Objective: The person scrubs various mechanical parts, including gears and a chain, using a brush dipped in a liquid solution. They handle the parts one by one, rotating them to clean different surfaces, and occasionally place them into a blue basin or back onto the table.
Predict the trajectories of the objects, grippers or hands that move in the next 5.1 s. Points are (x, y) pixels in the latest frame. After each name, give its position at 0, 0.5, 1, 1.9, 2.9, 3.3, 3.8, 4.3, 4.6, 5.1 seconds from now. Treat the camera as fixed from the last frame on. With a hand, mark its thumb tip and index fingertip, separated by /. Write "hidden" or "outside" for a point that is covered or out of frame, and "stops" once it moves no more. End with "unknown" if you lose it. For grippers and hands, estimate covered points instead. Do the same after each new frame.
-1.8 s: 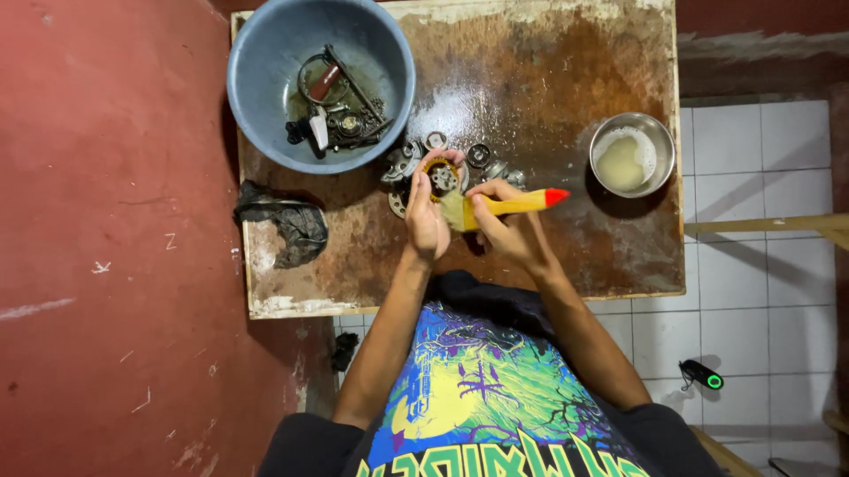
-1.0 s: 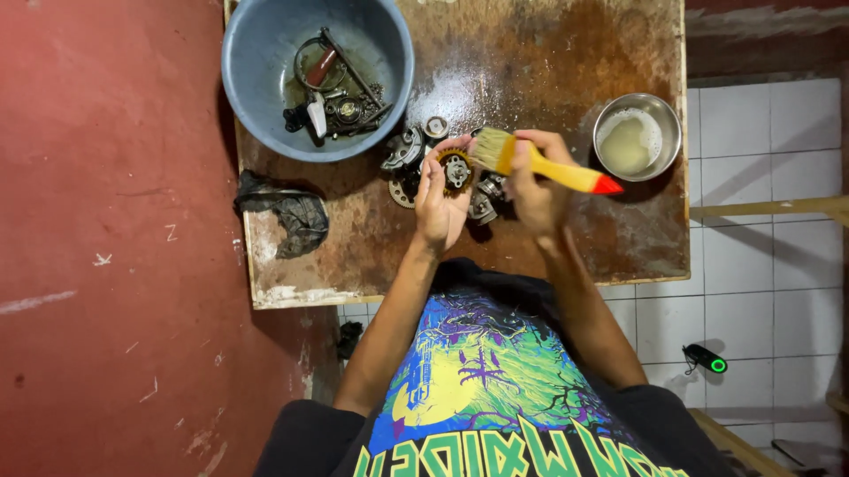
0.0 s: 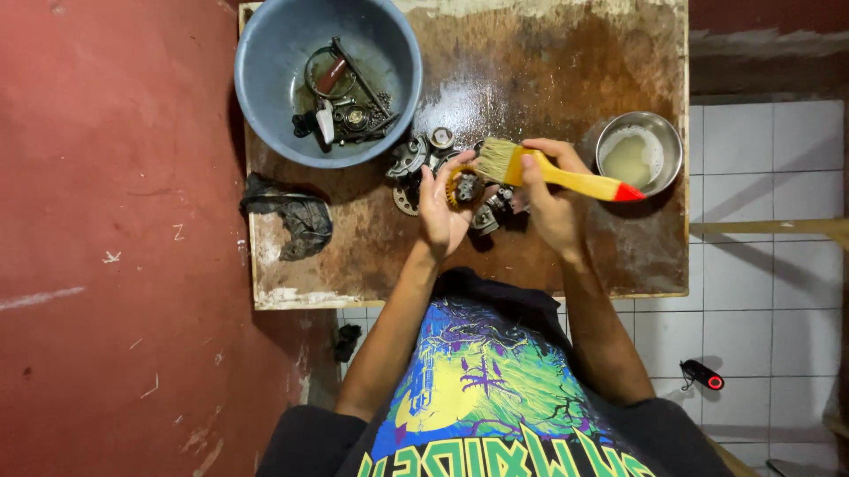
yellow paintbrush with red tip: (557, 175) (537, 175) (516, 195) (560, 185) (532, 191) (550, 151) (553, 155) (575, 160) (529, 167) (549, 147)
yellow gear: (462, 187) (443, 196) (438, 198) (449, 195) (452, 202) (453, 205) (450, 213) (446, 200) stops
left hand: (420, 165)/(470, 153) (425, 178)/(445, 168) (418, 172)/(448, 181) (423, 174)/(471, 169) (431, 183)/(456, 172) (431, 181)/(473, 199) (437, 182)/(474, 208) (428, 172)/(472, 197) (428, 178)/(446, 195) (427, 176)/(442, 194)
right hand: (526, 160)/(527, 145) (498, 166)/(499, 153) (481, 195)/(474, 183) (517, 175)/(519, 161) (489, 191)/(485, 194) (508, 141)/(513, 136) (506, 156)/(508, 144) (522, 165)/(529, 147) (492, 180)/(493, 173) (508, 159)/(506, 156)

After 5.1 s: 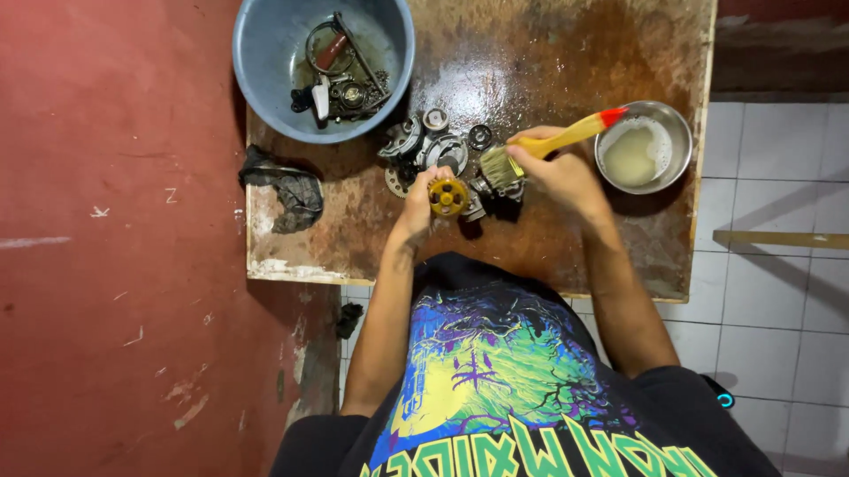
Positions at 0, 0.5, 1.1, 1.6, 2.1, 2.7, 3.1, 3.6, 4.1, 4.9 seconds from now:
yellow paintbrush with red tip: (552, 142) (548, 142) (561, 162) (474, 258) (496, 243) (477, 243) (543, 171) (534, 169) (556, 159) (525, 161)
yellow gear: (447, 196) (453, 199) (449, 188) (435, 168) (434, 165) (430, 161) (441, 167) (437, 169) (444, 185) (438, 213)
left hand: (432, 166)/(445, 185) (439, 169)/(456, 187) (428, 172)/(448, 175) (408, 164)/(427, 150) (412, 170)/(421, 156) (408, 170)/(415, 147) (434, 167)/(436, 149) (425, 166)/(429, 152) (436, 167)/(447, 169) (418, 180)/(430, 196)
right hand: (509, 151)/(508, 149) (512, 145)/(512, 145) (519, 154)/(519, 141) (455, 251)/(443, 228) (465, 233)/(460, 214) (453, 246)/(441, 227) (502, 164)/(496, 156) (501, 160)/(499, 153) (516, 150)/(513, 144) (491, 157)/(493, 154)

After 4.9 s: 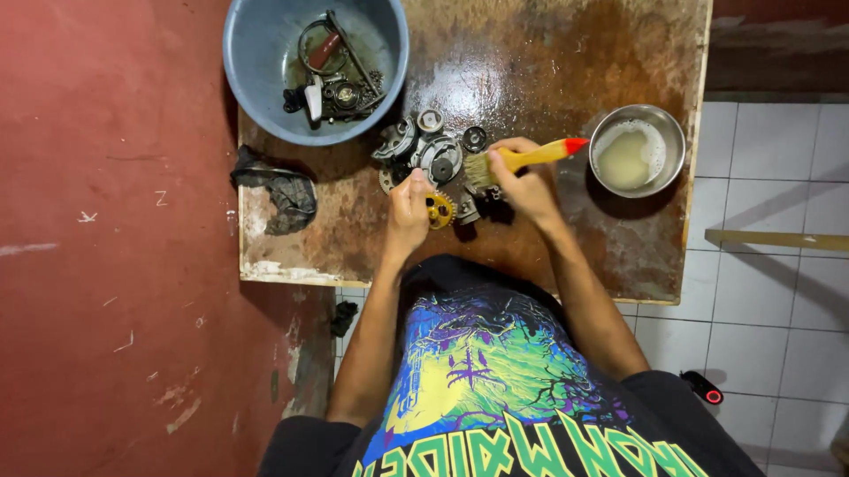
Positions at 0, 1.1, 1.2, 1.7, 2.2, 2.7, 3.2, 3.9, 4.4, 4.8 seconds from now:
yellow paintbrush with red tip: (527, 158) (511, 184) (502, 182) (523, 175) (526, 183) (539, 184) (507, 193) (631, 213) (659, 204) (672, 189)
yellow gear: (438, 209) (441, 189) (442, 195) (438, 189) (450, 197) (448, 212) (445, 212) (448, 183) (462, 183) (455, 179)
white plastic piece: (313, 101) (313, 101) (313, 101) (313, 101) (313, 101) (313, 101) (313, 101) (313, 101) (313, 101) (310, 76)
left hand: (418, 175)/(429, 192) (442, 195)/(437, 178) (446, 203)/(443, 183) (431, 195)/(434, 183) (419, 183)/(449, 177) (418, 186)/(468, 195) (413, 181)/(445, 196) (453, 192)/(446, 179) (454, 171)/(450, 162) (330, 99)/(302, 85)
right hand: (492, 153)/(494, 150) (479, 180)/(479, 172) (475, 178)/(477, 171) (491, 169)/(486, 166) (492, 173)/(488, 169) (505, 172)/(504, 166) (473, 182)/(472, 171) (598, 203)/(595, 202) (632, 188)/(632, 188) (645, 173)/(645, 176)

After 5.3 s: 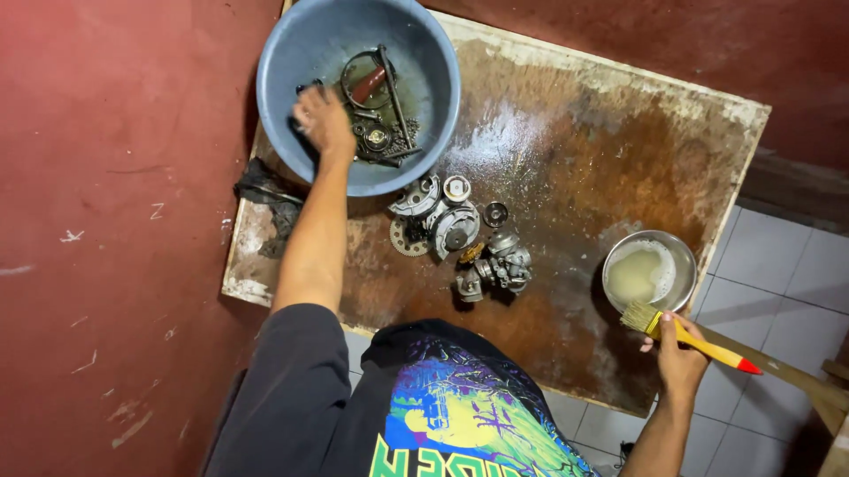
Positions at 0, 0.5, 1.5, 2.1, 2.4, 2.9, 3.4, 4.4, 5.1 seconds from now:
yellow paintbrush with red tip: (690, 341) (689, 339) (682, 337) (693, 337) (673, 310) (656, 290) (700, 324) (685, 310) (564, 349)
metal chain loop: (401, 139) (401, 139) (409, 141) (393, 133) (374, 141) (382, 204) (449, 273) (486, 296) (530, 307)
white plastic piece: (305, 125) (326, 130) stops
left hand: (330, 102)/(329, 96) (371, 131)/(376, 117) (422, 151)/(414, 128) (401, 132)/(391, 122) (353, 124)/(347, 119) (396, 199)/(388, 181) (455, 275)/(460, 269) (485, 308)/(492, 274) (512, 318)/(522, 287)
right hand: (667, 315)/(667, 312) (665, 314)/(663, 311) (661, 313)/(660, 309) (669, 310)/(668, 308) (662, 296)/(668, 297) (646, 282)/(655, 277) (702, 307)/(700, 307) (688, 295)/(675, 289) (530, 338)/(531, 315)

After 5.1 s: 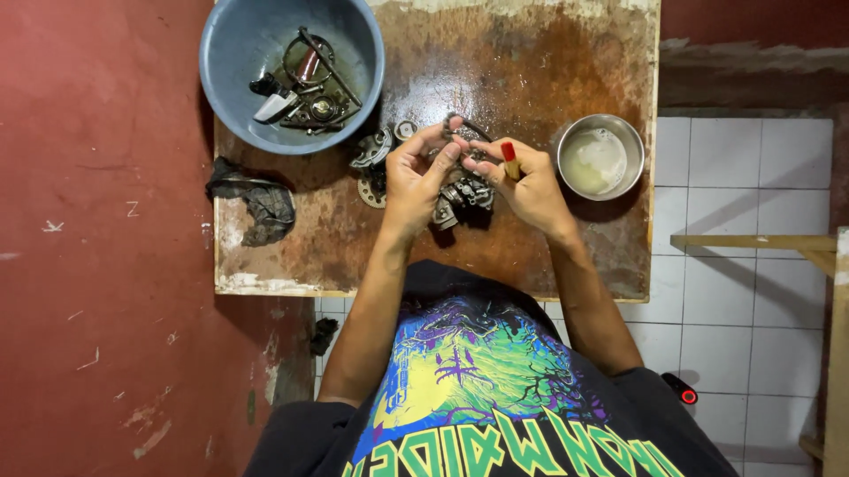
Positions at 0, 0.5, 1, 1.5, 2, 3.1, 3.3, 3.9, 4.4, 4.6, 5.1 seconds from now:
yellow paintbrush with red tip: (511, 164) (522, 137) (540, 137) (549, 142) (512, 141) (665, 167) (677, 167) (532, 169) (520, 164) (525, 159) (493, 173)
metal chain loop: (468, 135) (453, 140) (461, 138) (469, 143) (469, 144) (440, 159) (439, 140) (439, 122) (431, 115) (428, 122) (427, 126)
left hand: (453, 145)/(455, 118) (429, 148)/(430, 145) (408, 167)/(424, 157) (419, 184)/(414, 178) (465, 139)/(483, 139) (451, 158)/(447, 160) (449, 152)/(454, 145) (452, 136)/(465, 120) (440, 132)/(435, 97) (431, 132)/(432, 94) (448, 140)/(388, 79)
right hand: (477, 165)/(473, 145) (483, 140)/(486, 136) (503, 126)/(514, 123) (508, 136)/(520, 128) (483, 155)/(487, 134) (679, 159)/(657, 157) (690, 157)/(676, 153) (511, 160)/(517, 137) (495, 151)/(495, 132) (504, 145)/(503, 124) (473, 166)/(470, 157)

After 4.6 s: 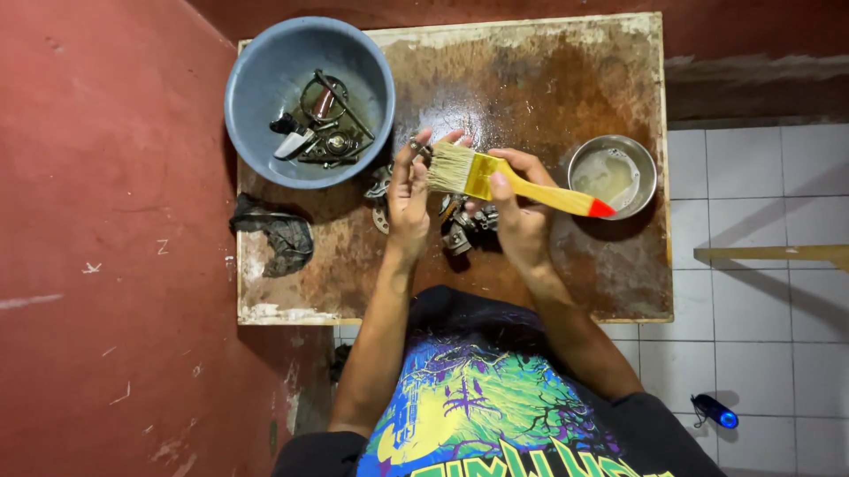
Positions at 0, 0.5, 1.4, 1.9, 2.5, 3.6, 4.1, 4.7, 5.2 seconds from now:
yellow paintbrush with red tip: (519, 186) (495, 195) (503, 190) (478, 193) (494, 184) (460, 214) (475, 188) (475, 213) (504, 212)
metal chain loop: (423, 155) (422, 159) (406, 164) (418, 174) (419, 179) (425, 189) stops
left hand: (426, 164)/(426, 129) (443, 171)/(383, 118) (402, 164)/(395, 126) (393, 153)/(397, 125) (360, 179)/(388, 185) (416, 166)/(445, 149) (401, 167)/(428, 145) stops
right hand: (497, 174)/(496, 153) (474, 189)/(472, 181) (482, 183)/(479, 170) (456, 196)/(442, 194) (476, 179)/(468, 165) (447, 217)/(442, 199) (455, 185)/(455, 174) (463, 216)/(461, 203) (484, 213)/(484, 201)

